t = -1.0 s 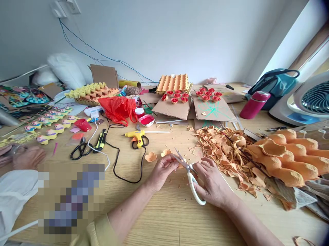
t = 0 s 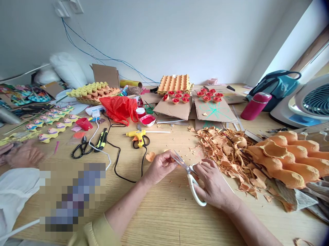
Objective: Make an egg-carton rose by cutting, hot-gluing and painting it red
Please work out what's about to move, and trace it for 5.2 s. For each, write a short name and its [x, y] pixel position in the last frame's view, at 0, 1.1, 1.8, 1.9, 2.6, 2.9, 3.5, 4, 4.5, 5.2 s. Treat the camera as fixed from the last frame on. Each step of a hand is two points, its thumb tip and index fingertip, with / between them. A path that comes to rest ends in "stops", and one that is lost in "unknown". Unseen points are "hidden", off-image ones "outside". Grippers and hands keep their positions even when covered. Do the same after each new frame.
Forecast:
white-handled scissors: [190, 172] [197, 162] [192, 173] [192, 173] [193, 174] [193, 175] [194, 170] [195, 163] [212, 153] [196, 163]
orange egg-carton petal cup: [177, 163] [180, 166] [176, 164] [176, 164] [174, 163] [174, 162] [178, 165] [185, 172] [193, 157] [182, 147]
left hand: [181, 162]/[180, 164] [182, 165]/[179, 160] [180, 162]/[176, 161] [180, 162]/[175, 159] [180, 163]/[172, 154] [180, 163]/[172, 154] [179, 163]/[176, 152] [189, 178]/[187, 161] [197, 166]/[192, 150] [185, 149]/[179, 141]
right hand: [188, 182]/[194, 180] [193, 169]/[195, 174] [191, 183]/[197, 184] [191, 183]/[196, 183] [192, 182]/[198, 184] [191, 182]/[199, 186] [191, 175]/[197, 181] [187, 175]/[189, 170] [198, 164]/[201, 159] [192, 169]/[197, 174]

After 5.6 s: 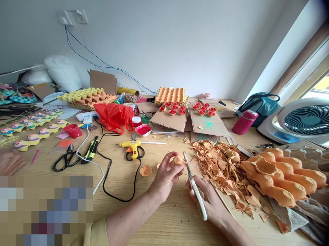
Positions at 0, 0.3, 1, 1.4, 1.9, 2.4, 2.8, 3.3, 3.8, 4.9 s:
white-handled scissors: [193, 182] [193, 182] [194, 184] [194, 183] [194, 183] [209, 169] [207, 171] [201, 180] [205, 174] [193, 179]
orange egg-carton petal cup: [177, 162] [179, 164] [180, 166] [180, 165] [179, 161] [187, 168] [190, 180] [185, 171] [185, 172] [179, 164]
left hand: [184, 166]/[177, 155] [187, 168]/[179, 158] [189, 171]/[181, 160] [188, 170]/[180, 158] [185, 166]/[177, 155] [192, 174]/[186, 162] [194, 175]/[189, 171] [189, 173]/[190, 159] [190, 173]/[188, 169] [181, 162]/[175, 158]
right hand: [187, 188]/[191, 194] [189, 190]/[189, 194] [193, 193]/[192, 195] [193, 193]/[193, 196] [191, 191]/[195, 199] [196, 181]/[197, 175] [193, 185]/[196, 180] [204, 180]/[196, 194] [209, 174]/[199, 184] [192, 185]/[196, 188]

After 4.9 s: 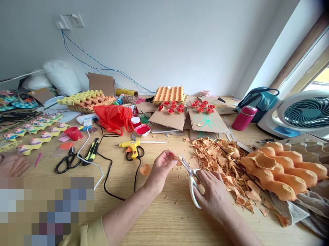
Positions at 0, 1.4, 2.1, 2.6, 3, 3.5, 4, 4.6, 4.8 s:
white-handled scissors: [192, 176] [195, 178] [194, 180] [193, 180] [193, 180] [207, 166] [207, 166] [208, 166] [200, 174]
orange egg-carton petal cup: [178, 162] [183, 168] [182, 166] [180, 165] [179, 165] [184, 176] [187, 178] [188, 169] [182, 162]
left hand: [179, 160]/[174, 156] [188, 168]/[182, 161] [187, 165]/[182, 154] [182, 168]/[181, 149] [181, 166]/[179, 146] [189, 177]/[185, 155] [190, 191]/[192, 160] [195, 177]/[188, 159] [187, 168]/[181, 153]
right hand: [192, 182]/[196, 185] [194, 188]/[199, 186] [193, 191]/[201, 192] [192, 190]/[200, 193] [193, 186]/[202, 194] [196, 179]/[196, 170] [194, 180]/[196, 171] [195, 179]/[197, 174] [194, 182]/[194, 185]

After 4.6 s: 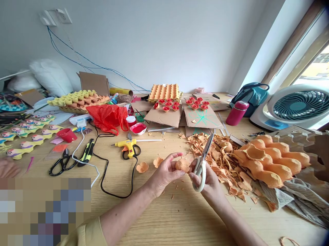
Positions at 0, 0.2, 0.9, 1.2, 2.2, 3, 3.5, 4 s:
white-handled scissors: [202, 161] [194, 168] [188, 174] [187, 175] [188, 175] [189, 176] [189, 175] [205, 159]
orange egg-carton petal cup: [183, 165] [177, 157] [173, 157] [174, 160] [174, 160] [173, 156] [173, 154] [186, 166]
left hand: [189, 172]/[183, 155] [182, 163]/[176, 149] [181, 161]/[175, 150] [182, 164]/[176, 154] [184, 165]/[177, 155] [178, 160]/[172, 149] [178, 159]/[172, 147] [184, 175]/[186, 159]
right hand: [190, 173]/[192, 169] [189, 176]/[189, 179] [183, 181]/[186, 185] [184, 183]/[186, 187] [187, 185]/[188, 188] [186, 183]/[190, 189] [187, 182]/[191, 188] [192, 172]/[194, 162]

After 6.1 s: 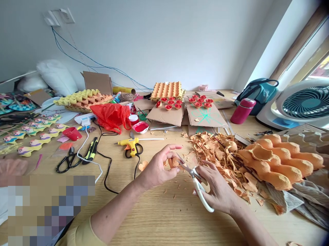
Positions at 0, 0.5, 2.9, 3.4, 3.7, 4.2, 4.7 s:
white-handled scissors: [195, 176] [196, 178] [198, 170] stops
orange egg-carton petal cup: [174, 162] [174, 162] [163, 179] [166, 177] [168, 177] [164, 178] [162, 175]
left hand: [179, 170]/[183, 149] [178, 170]/[180, 147] [165, 182]/[167, 180] [164, 181]/[167, 180] [165, 182]/[167, 180] [161, 180]/[165, 177] [159, 177]/[162, 176]
right hand: [191, 189]/[199, 186] [191, 185]/[201, 191] outside outside outside [243, 168]/[241, 168] [241, 162]/[241, 164]

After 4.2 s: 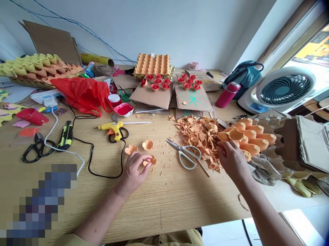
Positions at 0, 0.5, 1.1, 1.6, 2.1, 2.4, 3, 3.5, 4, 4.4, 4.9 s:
orange egg-carton petal cup: [151, 161] [149, 159] [144, 158] stops
thin dark paintbrush: hidden hidden [243, 119] [206, 146] [190, 156] [186, 161] [211, 146] [207, 140] [209, 146] stops
thin wooden stick: [202, 166] [202, 166] [202, 166] [202, 166] [202, 166] [202, 166] [202, 166] [202, 166] [199, 161] [200, 166] [203, 195]
left hand: [148, 162]/[152, 160] [146, 160]/[149, 159] [142, 158]/[145, 156] [154, 167]/[149, 152] [147, 169]/[153, 152] [148, 166]/[153, 152] [133, 154]/[135, 146] [133, 155]/[134, 150] [131, 154]/[134, 155] stops
right hand: [219, 148]/[217, 148] [218, 143]/[218, 144] [240, 135]/[239, 133] [201, 147]/[197, 139] [178, 150]/[175, 149] [175, 154]/[171, 151] [213, 146]/[205, 141] [205, 148]/[202, 145] [202, 163]/[204, 167] [208, 172]/[210, 177] [217, 214]/[218, 219]

